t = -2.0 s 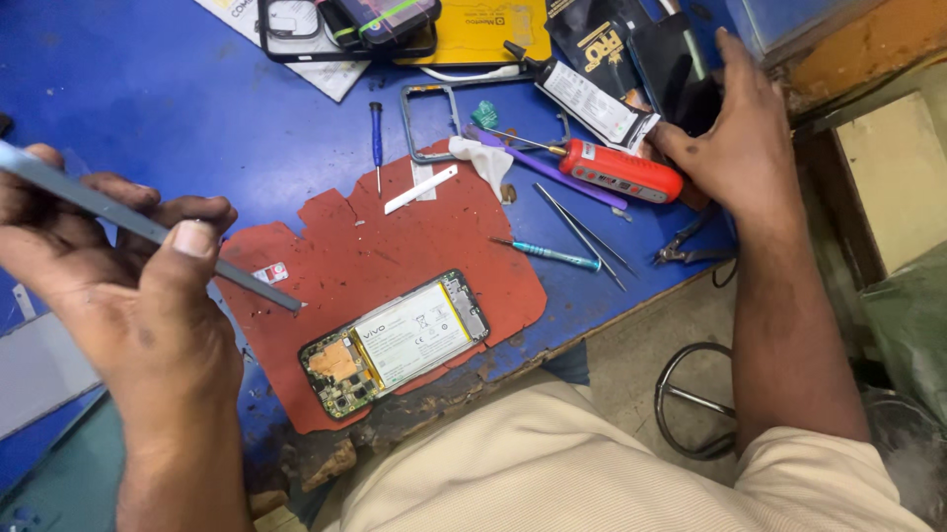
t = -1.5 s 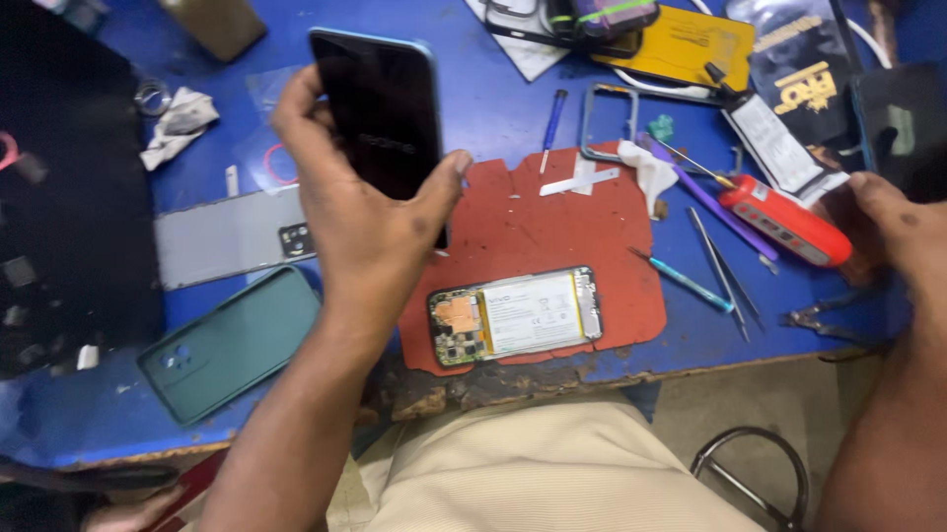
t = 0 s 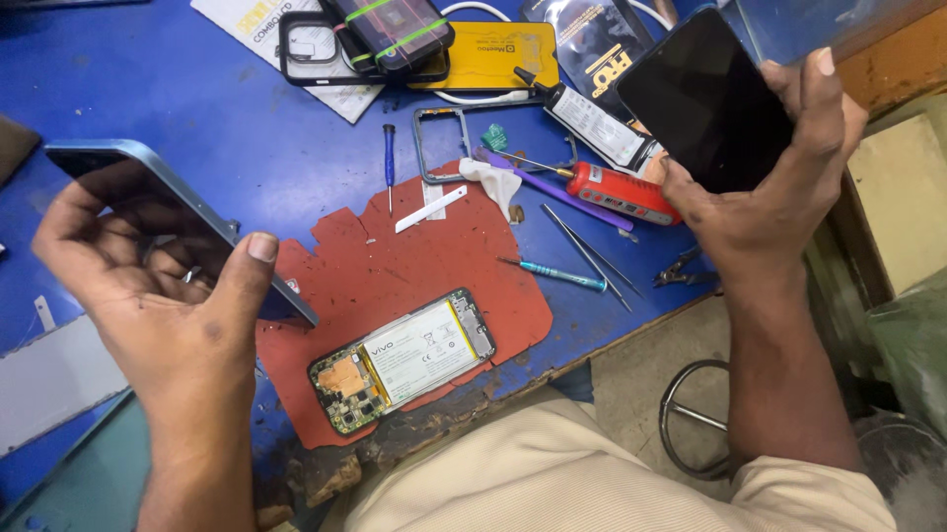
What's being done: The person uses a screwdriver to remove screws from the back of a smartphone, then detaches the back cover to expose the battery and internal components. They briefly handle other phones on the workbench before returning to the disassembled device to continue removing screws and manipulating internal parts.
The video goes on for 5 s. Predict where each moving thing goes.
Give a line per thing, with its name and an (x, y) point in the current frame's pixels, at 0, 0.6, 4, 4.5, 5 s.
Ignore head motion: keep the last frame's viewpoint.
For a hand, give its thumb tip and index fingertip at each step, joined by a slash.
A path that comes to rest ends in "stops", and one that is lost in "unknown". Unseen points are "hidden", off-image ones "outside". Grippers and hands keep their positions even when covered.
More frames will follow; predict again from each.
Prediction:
blue Realme smartphone: (180, 225) (187, 233) (110, 92) stops
black-screen phone with dark blue edge: (706, 103) (692, 102) (736, 58) (731, 65) (725, 71)
right hand: (656, 162)/(822, 76) (655, 164)/(756, 59) (690, 111)/(725, 77) (692, 134)/(759, 51) (688, 142)/(762, 60)

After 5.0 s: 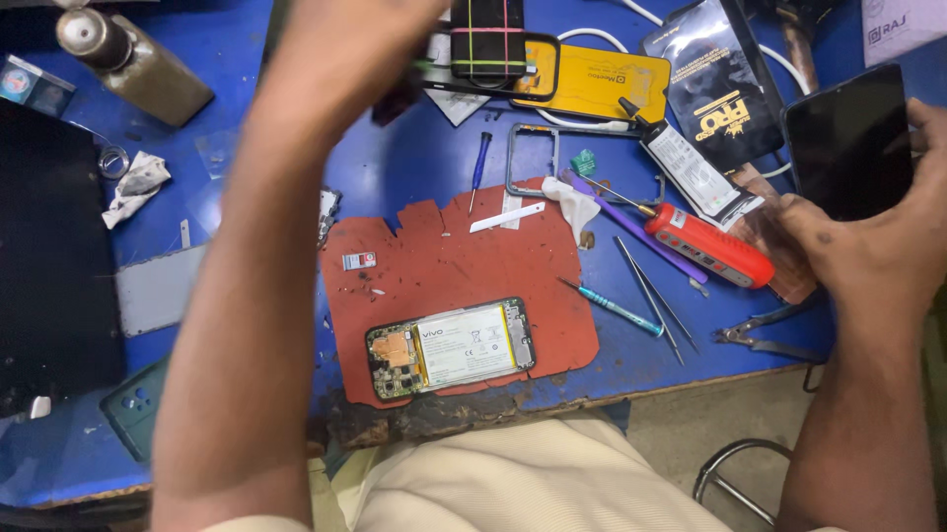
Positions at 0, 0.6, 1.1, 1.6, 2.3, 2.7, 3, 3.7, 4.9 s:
black-screen phone with dark blue edge: (849, 143) (833, 156) (832, 160) (837, 164) (825, 166) (824, 166) stops
rubber-banded phone with Crown LCD film: hidden (386, 165) (416, 193) (457, 192) (440, 202) (439, 209) (439, 219) (429, 220) (424, 216)
right hand: (788, 209)/(898, 139) (776, 216)/(843, 170) (773, 210)/(820, 187) (775, 199)/(807, 197) (769, 189)/(774, 202) (768, 189)/(777, 208) (769, 191)/(772, 213) (766, 188)/(776, 210) (763, 191)/(781, 221)

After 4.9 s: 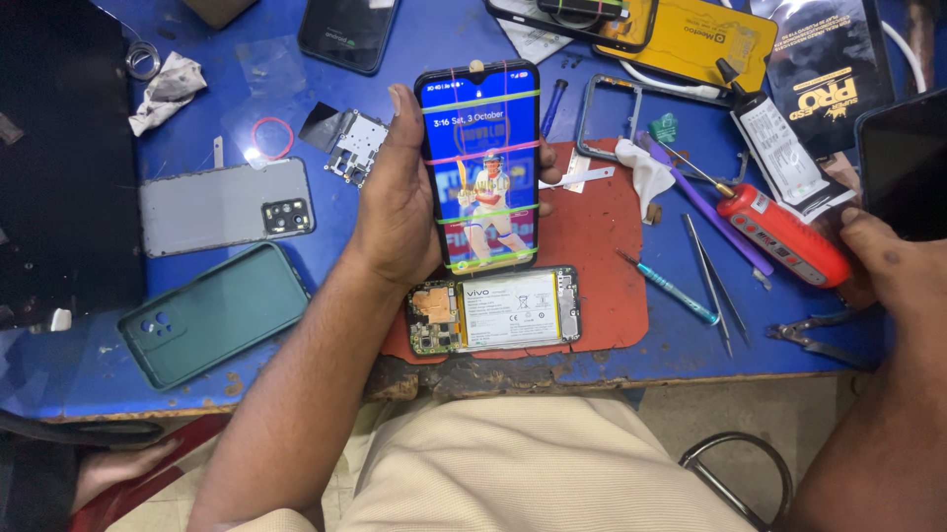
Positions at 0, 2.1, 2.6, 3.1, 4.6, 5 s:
black-screen phone with dark blue edge: (906, 166) (917, 167) (933, 158) (916, 145) (856, 160) (856, 160)
rubber-banded phone with Crown LCD film: (482, 167) hidden hidden hidden outside outside
black phone with crisscrossed rubber bands: (580, 9) (580, 9) (580, 9) (580, 9) (589, 3) outside
clear phone case with black rim: (570, 25) (570, 25) (570, 25) (570, 25) (575, 42) (551, 100)
right hand: (838, 186)/(849, 221) (840, 207)/(854, 232) (860, 223)/outside (852, 210)/outside outside (596, 54)/outside

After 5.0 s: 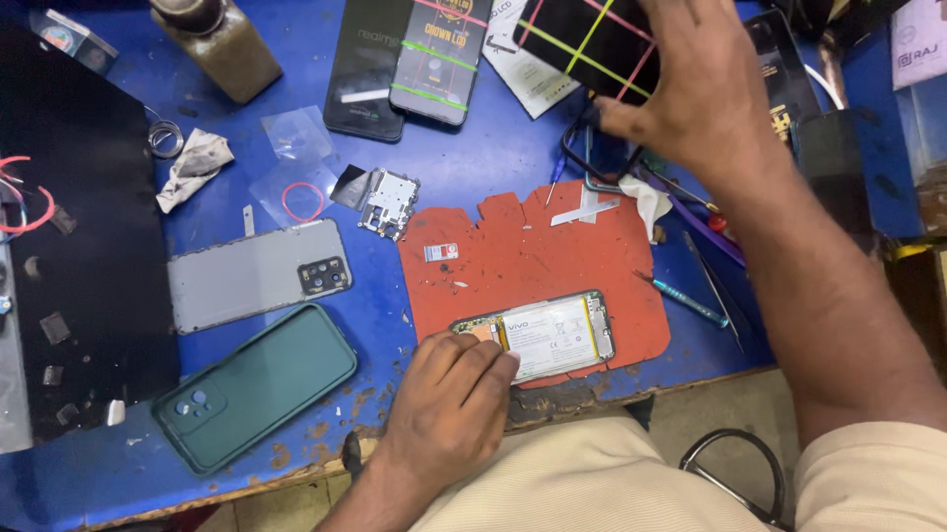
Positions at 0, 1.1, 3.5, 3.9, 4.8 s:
black phone with crisscrossed rubber bands: (592, 40) (586, 73) (409, 34) stops
clear phone case with black rim: (595, 145) (595, 145) (595, 145) (595, 145) (655, 116)
plain black smartphone: hidden hidden hidden (693, 29) (775, 205)
left hand: (501, 384)/(509, 353) (502, 379)/(509, 351) (498, 370)/(504, 337) (518, 360)/(531, 332) (599, 85)/(580, 84)
right hand: (607, 106)/outside (592, 146)/(651, 35) unknown

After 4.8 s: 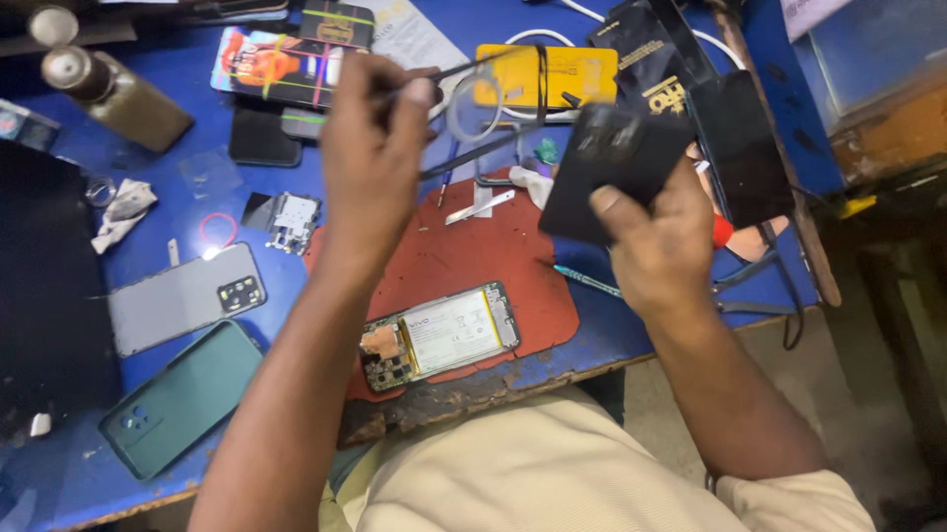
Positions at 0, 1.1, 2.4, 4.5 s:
clear phone case with black rim: (473, 106) (467, 250) (436, 269) hidden
plain black smartphone: (614, 174) (469, 245) (437, 274) hidden
left hand: (420, 86)/(410, 88) (425, 263)/(413, 206) (411, 289)/(406, 252) (411, 393)/(369, 311)
right hand: (588, 190)/(600, 146) (526, 235)/(514, 195) (469, 307)/(442, 231) unknown

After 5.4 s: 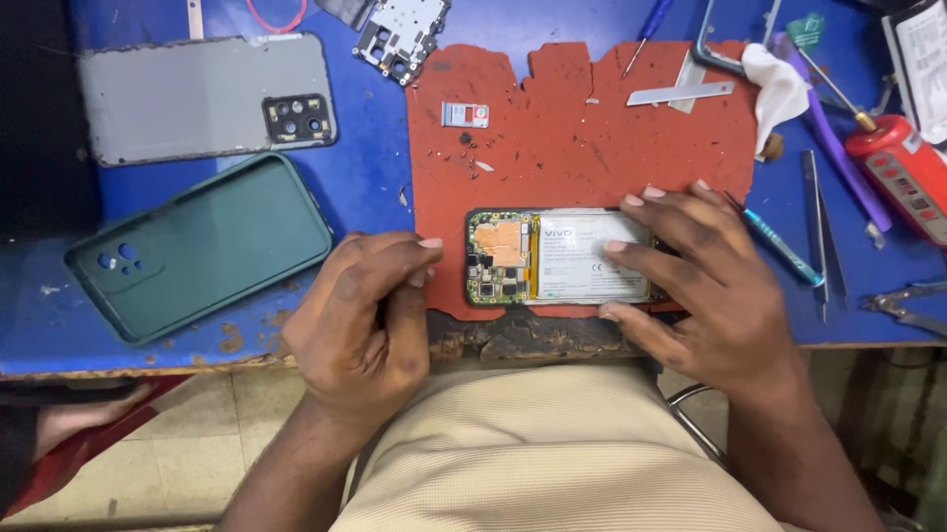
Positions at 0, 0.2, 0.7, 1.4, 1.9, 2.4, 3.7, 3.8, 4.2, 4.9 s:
teal precision screwdriver: (777, 244) (777, 244) (777, 244) (777, 244) (786, 213) (646, 268) (489, 268) stops
left hand: (407, 259)/(419, 244) (409, 261)/(425, 251) (398, 256)/(415, 248) (488, 317)/(487, 238) (490, 320)/(477, 219) (495, 326)/(471, 205) (486, 317)/(460, 199) (485, 319)/(460, 199) (473, 317)/(463, 198) (482, 321)/(458, 197)
right hand: (606, 304)/(619, 250) (661, 252)/(679, 256) (712, 237)/(718, 251) outside (784, 241)/(816, 232) (638, 286)/(671, 255) (484, 282)/(461, 285) (495, 282)/(467, 288) (489, 306)/(453, 305) (505, 290)/(469, 291)

